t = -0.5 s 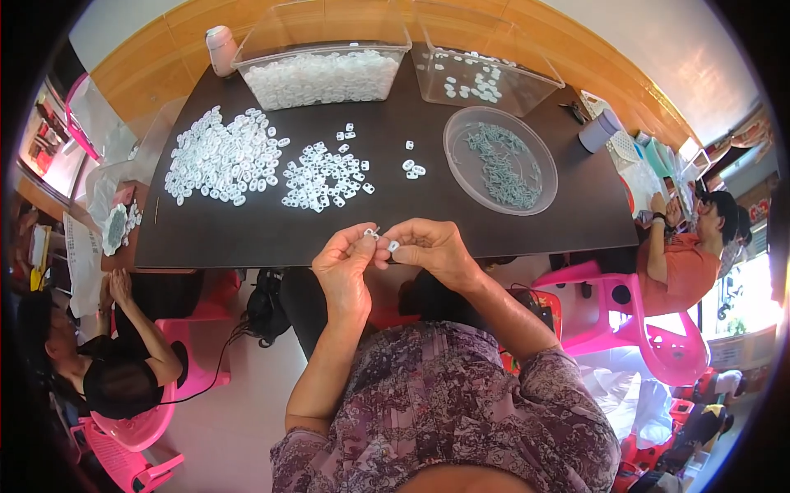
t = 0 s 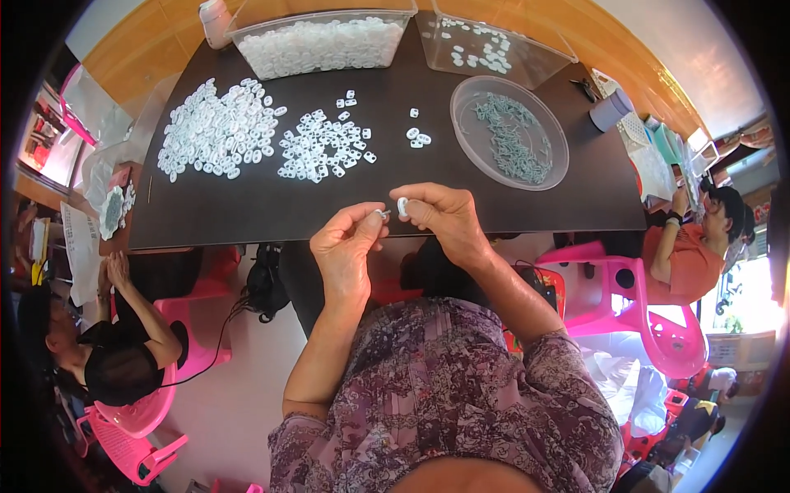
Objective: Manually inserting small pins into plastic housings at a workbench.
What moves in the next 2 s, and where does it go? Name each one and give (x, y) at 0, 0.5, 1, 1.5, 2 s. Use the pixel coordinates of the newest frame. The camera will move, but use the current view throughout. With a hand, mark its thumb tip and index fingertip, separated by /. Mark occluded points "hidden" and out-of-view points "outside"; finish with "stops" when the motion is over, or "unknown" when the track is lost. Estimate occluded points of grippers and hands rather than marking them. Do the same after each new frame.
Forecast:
white oval plastic housing: (402, 208) (396, 208) (389, 208) (386, 213) (385, 213)
right hand: (407, 205)/(396, 196) (404, 207)/(394, 196) (399, 209)/(392, 200) (397, 213)/(392, 206) (397, 222)/(386, 204)

